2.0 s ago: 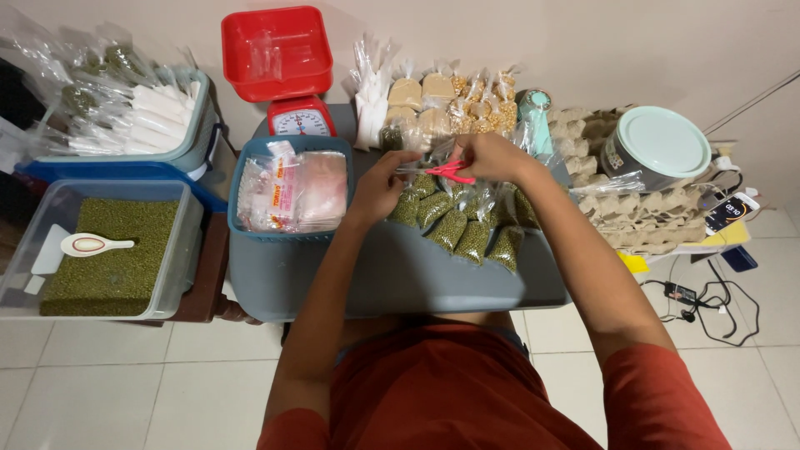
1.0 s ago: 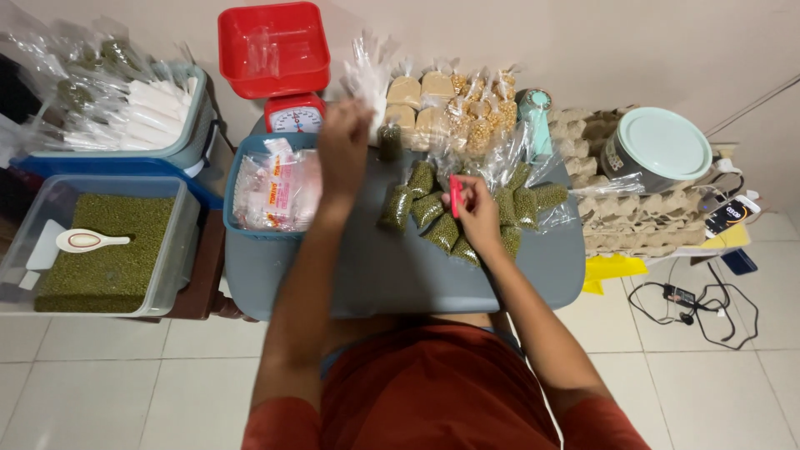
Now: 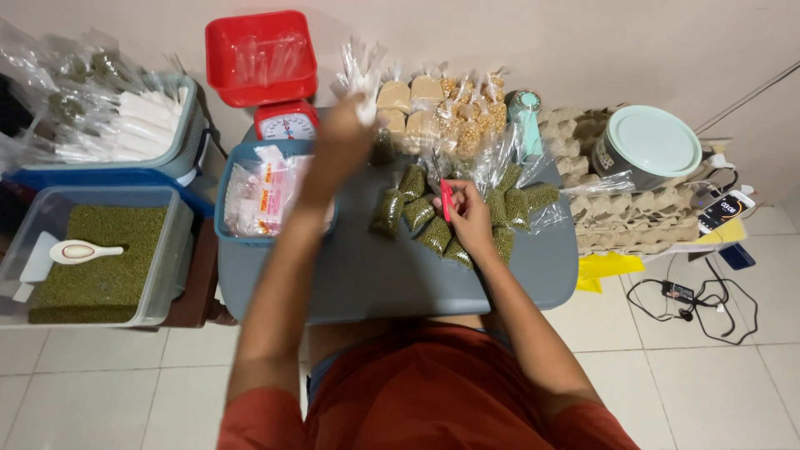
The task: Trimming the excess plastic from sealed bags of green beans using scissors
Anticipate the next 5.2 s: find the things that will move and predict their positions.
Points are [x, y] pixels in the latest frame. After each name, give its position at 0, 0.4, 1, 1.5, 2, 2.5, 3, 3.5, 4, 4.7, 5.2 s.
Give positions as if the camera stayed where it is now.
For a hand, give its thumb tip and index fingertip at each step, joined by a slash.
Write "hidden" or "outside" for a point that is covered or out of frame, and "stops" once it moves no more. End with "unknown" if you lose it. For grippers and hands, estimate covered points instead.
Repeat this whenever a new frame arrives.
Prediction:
red-handled scissors: [445, 196] [444, 195] [445, 196] [444, 196] [444, 196] [446, 196] [434, 206] [438, 207] [459, 199] [424, 180] [434, 151]
small bag of green beans: [388, 214] [387, 203] [373, 186] [377, 155] [379, 160] stops
small bag of green beans: [419, 215] [419, 215] [419, 215] [419, 215] [419, 215] [419, 215] [423, 226] [426, 225] [393, 212] [399, 234] [402, 237]
left hand: [383, 120]/[366, 96] [404, 205]/[382, 186] [388, 190]/[366, 171] [388, 155]/[363, 138] [388, 162]/[367, 151] [405, 185]/[400, 176] [425, 206]/[420, 198] [426, 205]/[413, 192] [406, 222]/[392, 193] [411, 210]/[411, 205] [410, 210]/[405, 207]
right hand: [434, 199]/[447, 184] [434, 200]/[446, 184] [434, 201]/[446, 185] [433, 201]/[446, 186] [434, 202]/[446, 186] [435, 200]/[447, 184] [435, 221]/[442, 190] [441, 225]/[449, 195] [453, 209]/[465, 186] [401, 194]/[413, 176] [418, 162]/[428, 144]

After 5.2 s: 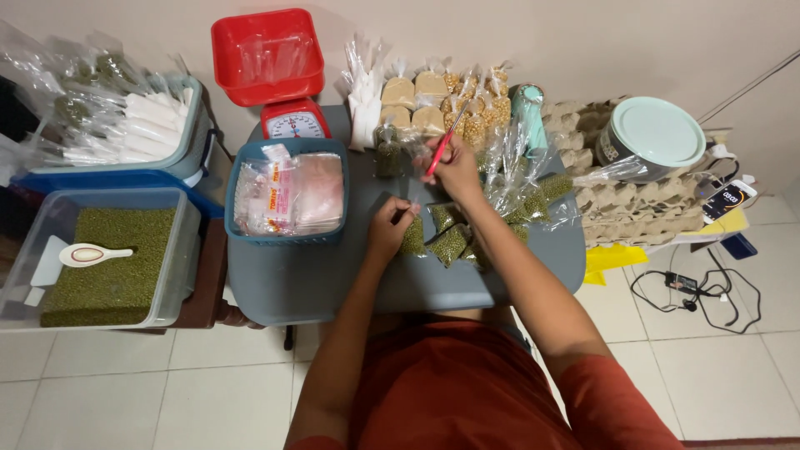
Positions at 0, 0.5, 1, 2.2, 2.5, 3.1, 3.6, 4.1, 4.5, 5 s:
red-handled scissors: [440, 149] [436, 125] [434, 122] [450, 188] [442, 186] [442, 187] [459, 182] stops
small bag of green beans: [411, 235] [411, 232] [412, 231] [407, 226] [407, 226] [406, 226] [407, 226] [407, 226] [407, 226] [404, 212]
clear plastic offcut: hidden hidden hidden hidden hidden hidden [382, 134] [286, 34] [282, 50] [276, 55]
left hand: [416, 208]/[411, 205] [416, 207]/[410, 204] [415, 205]/[411, 202] [399, 196]/[413, 171] [400, 198]/[415, 173] [399, 197]/[414, 173] [392, 162]/[392, 158] [282, 29]/[282, 22] [270, 40]/[259, 40] [422, 202]/[416, 178]
right hand: [424, 160]/[434, 142] [419, 145]/[426, 126] [415, 141]/[420, 119] [461, 201]/[459, 187] [451, 198]/[449, 186] [453, 196]/[450, 188] [460, 195]/[463, 175] stops

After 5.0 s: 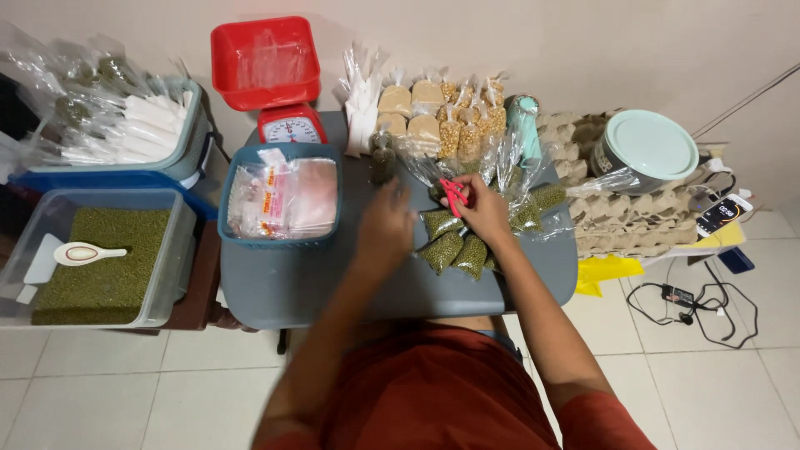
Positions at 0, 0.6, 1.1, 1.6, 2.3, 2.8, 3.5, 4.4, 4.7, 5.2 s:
red-handled scissors: [450, 191] [449, 189] [448, 189] [447, 190] [452, 187] [466, 178] [490, 169] stops
small bag of green beans: [396, 220] [394, 204] [386, 209] [380, 179] [381, 171] stops
small bag of green beans: hidden hidden hidden hidden hidden hidden hidden [406, 163] [416, 140] hidden
left hand: [413, 210]/[408, 187] [410, 228]/[401, 195] [380, 203]/[373, 191] [401, 213]/[385, 185] [403, 217]/[395, 195] [427, 199]/[430, 174] [453, 246]/[474, 215] [419, 171]/[410, 151] [418, 137]/[411, 125] [409, 126]/[409, 133]
right hand: [451, 204]/[455, 182] [451, 201]/[454, 179] [448, 199]/[454, 180] [448, 200]/[453, 180] [445, 194]/[456, 177] [454, 182]/[467, 170] [484, 167]/[486, 166] [477, 171]/[481, 166] stops

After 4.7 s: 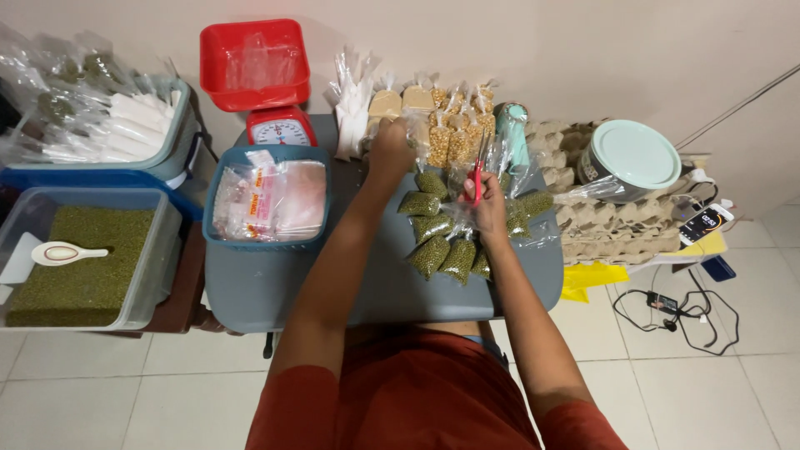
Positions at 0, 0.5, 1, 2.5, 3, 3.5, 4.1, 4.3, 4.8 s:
red-handled scissors: [479, 176] [478, 176] [478, 174] [542, 211] [518, 212] [489, 214] [420, 182] [418, 172] [422, 152]
small bag of green beans: [420, 204] [420, 204] [420, 204] [401, 233] [401, 236] [399, 237] [402, 242] [401, 242] [395, 244]
left hand: [412, 144]/[405, 132] [403, 132]/[402, 139] [401, 115]/[401, 113] [405, 219]/[401, 208] [405, 222]/[402, 210] [402, 226]/[403, 208] [405, 227]/[409, 214] [401, 224]/[408, 217] [395, 217]/[404, 218]
right hand: [469, 178]/[474, 174] [469, 179]/[473, 174] [468, 178]/[472, 174] [510, 185]/[510, 169] [606, 275]/[584, 260] [472, 203]/[494, 179] [403, 191]/[416, 175] [406, 186]/[415, 165] [408, 165]/[416, 144]

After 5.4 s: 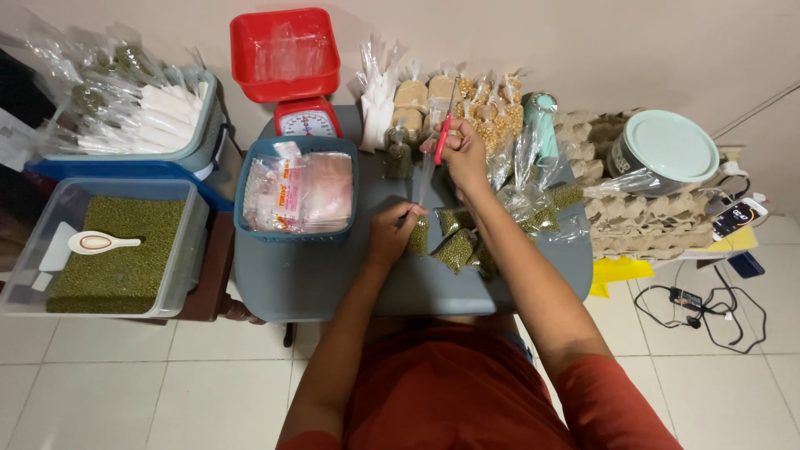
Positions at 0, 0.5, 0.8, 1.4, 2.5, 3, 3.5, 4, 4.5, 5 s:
red-handled scissors: [444, 135] [481, 139] [492, 170] [491, 174] [487, 172] [483, 173] [477, 168] [454, 189] [437, 188] [439, 189]
small bag of green beans: [416, 235] [417, 223] [411, 221] [403, 224] hidden [403, 229] stops
left hand: [417, 208]/[425, 211] [435, 231]/[420, 198] [426, 229]/[413, 205] [396, 207]/[389, 203] [444, 232]/[408, 197] [396, 198]/[407, 195] [402, 200]/[407, 182] [397, 196]/[409, 175] stops
right hand: [423, 145]/[439, 126] [459, 135]/[476, 126] [477, 171]/[493, 155] [481, 176]/[492, 163] [477, 176]/[486, 162] [475, 179]/[484, 161] [471, 176]/[480, 156] [469, 200]/[464, 188] [449, 196]/[443, 188] [449, 196]/[444, 190]

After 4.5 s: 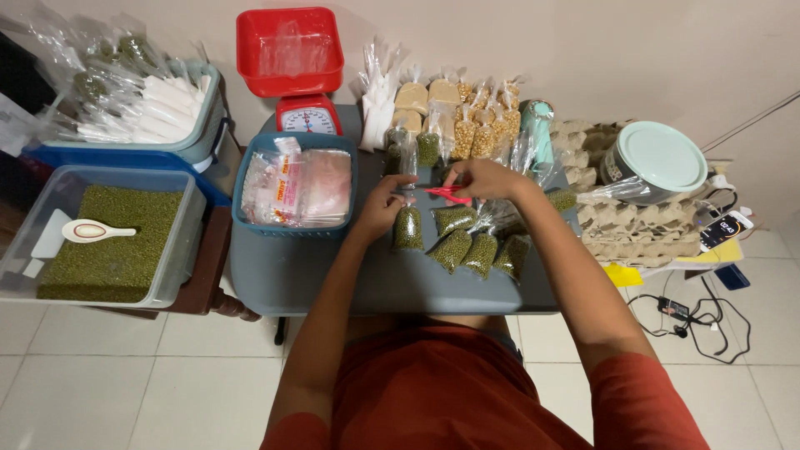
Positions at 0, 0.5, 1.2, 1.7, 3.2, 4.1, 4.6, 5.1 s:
red-handled scissors: [441, 191] [443, 192] [481, 190] stops
clear plastic offcut: hidden hidden [382, 90] [280, 28] [292, 42] hidden hidden hidden
left hand: [401, 199]/[418, 178] [401, 199]/[419, 178] [381, 120]/[387, 124] [273, 41]/[263, 47] [411, 231]/[408, 200] [411, 211]/[398, 185] [427, 215]/[405, 182] [447, 199]/[427, 172]
right hand: [453, 200]/[447, 191] [453, 199]/[448, 193] [483, 202]/[488, 180] [484, 204]/[485, 186] [485, 203]/[490, 180] stops

